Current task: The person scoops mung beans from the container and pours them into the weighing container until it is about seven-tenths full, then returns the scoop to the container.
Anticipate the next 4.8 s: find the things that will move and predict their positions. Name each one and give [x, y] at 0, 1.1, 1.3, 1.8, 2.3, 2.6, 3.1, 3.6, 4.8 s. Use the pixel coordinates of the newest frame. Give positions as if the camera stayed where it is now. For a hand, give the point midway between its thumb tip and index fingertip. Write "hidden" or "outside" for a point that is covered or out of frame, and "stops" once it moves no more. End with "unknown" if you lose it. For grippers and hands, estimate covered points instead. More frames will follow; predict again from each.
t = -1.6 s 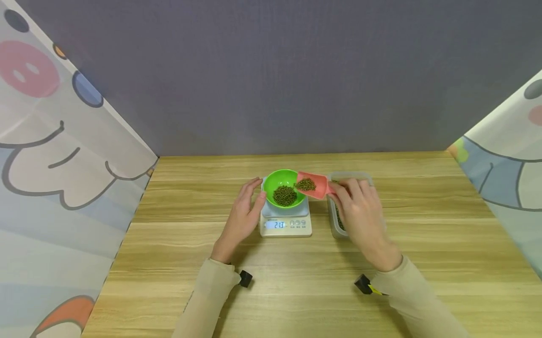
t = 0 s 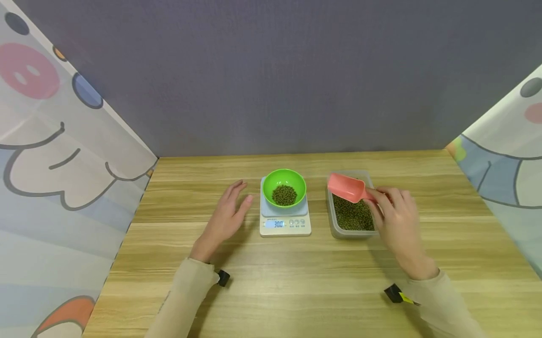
pink plastic scoop: [351, 190] [363, 200] [362, 200] [356, 200] [353, 198] [353, 198] [354, 198] [356, 198] [354, 187]
right hand: [370, 196] [380, 206] [378, 206] [370, 204] [367, 203] [365, 204] [368, 204] [372, 206] [371, 195]

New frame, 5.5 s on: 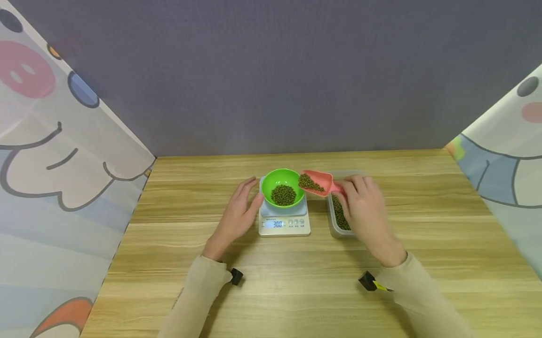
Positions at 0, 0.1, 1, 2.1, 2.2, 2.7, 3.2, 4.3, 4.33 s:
pink plastic scoop: [321, 184] [318, 184] [312, 183] [342, 192] [346, 192] [362, 195] [370, 211] [366, 218] [366, 218]
left hand: [258, 187] [259, 186] [261, 186] [250, 191] [249, 192] [245, 195] stops
right hand: [338, 188] [334, 187] [327, 186] [360, 196] [365, 196] [383, 198] [394, 210] [382, 218] [382, 218]

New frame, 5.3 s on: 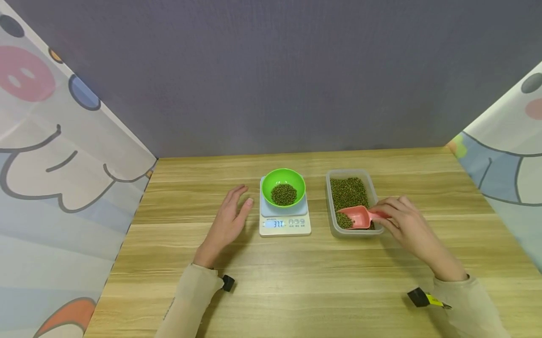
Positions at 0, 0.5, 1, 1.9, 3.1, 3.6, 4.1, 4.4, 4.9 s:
pink plastic scoop: [361, 217] [362, 215] [365, 211] [367, 206] [333, 184] [318, 180] [311, 179] stops
right hand: [376, 218] [379, 219] [385, 216] [388, 212] [349, 186] [333, 181] [327, 179] stops

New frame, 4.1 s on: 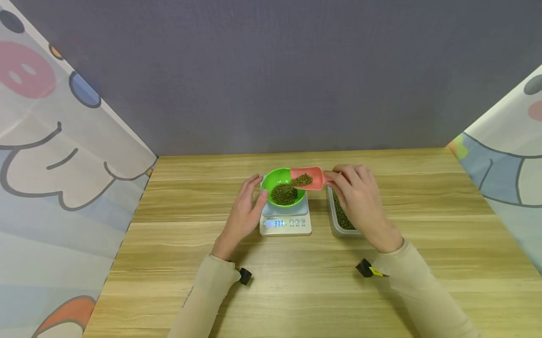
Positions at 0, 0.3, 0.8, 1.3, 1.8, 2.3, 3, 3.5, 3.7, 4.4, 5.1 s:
pink plastic scoop: [313, 178] [311, 178] [312, 178] [325, 185] [346, 193] [361, 197] [368, 206] [364, 211] [364, 211] [360, 211] [359, 211]
left hand: [263, 184] [263, 184] [262, 185] [256, 187] [251, 191] [247, 192] [243, 194] [245, 194] stops
right hand: [329, 179] [327, 179] [329, 180] [343, 187] [366, 196] [382, 201] [390, 209] [380, 212] [380, 213] [376, 213] [376, 215]

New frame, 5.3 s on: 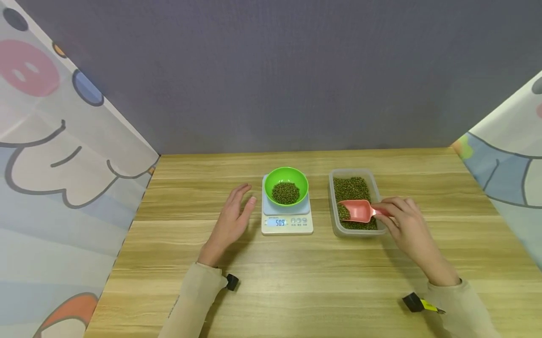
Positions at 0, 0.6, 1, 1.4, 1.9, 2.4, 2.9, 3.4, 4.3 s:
pink plastic scoop: [361, 211] [366, 209] [367, 209] [367, 207] [369, 203] [362, 196] [344, 188] [329, 184] [318, 180]
right hand: [380, 214] [384, 213] [386, 215] [389, 215] [389, 210] [380, 201] [361, 192] [346, 186] [333, 181]

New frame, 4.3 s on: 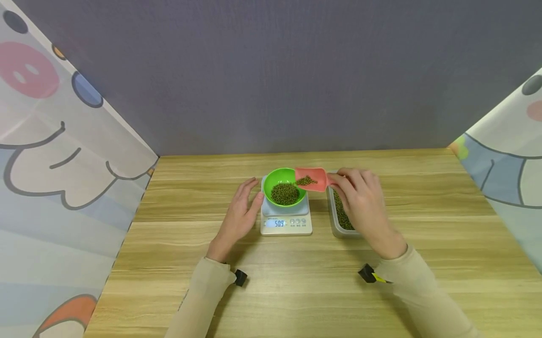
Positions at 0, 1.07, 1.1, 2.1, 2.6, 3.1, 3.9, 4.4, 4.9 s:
pink plastic scoop: [317, 180] [317, 181] [317, 181] [347, 188] [358, 193] [364, 206] [362, 214] [357, 210] [356, 208]
left hand: [258, 187] [258, 188] [258, 188] [253, 191] [247, 193] stops
right hand: [332, 182] [335, 182] [335, 182] [366, 192] [377, 198] [383, 212] [375, 223] [369, 218] [367, 215]

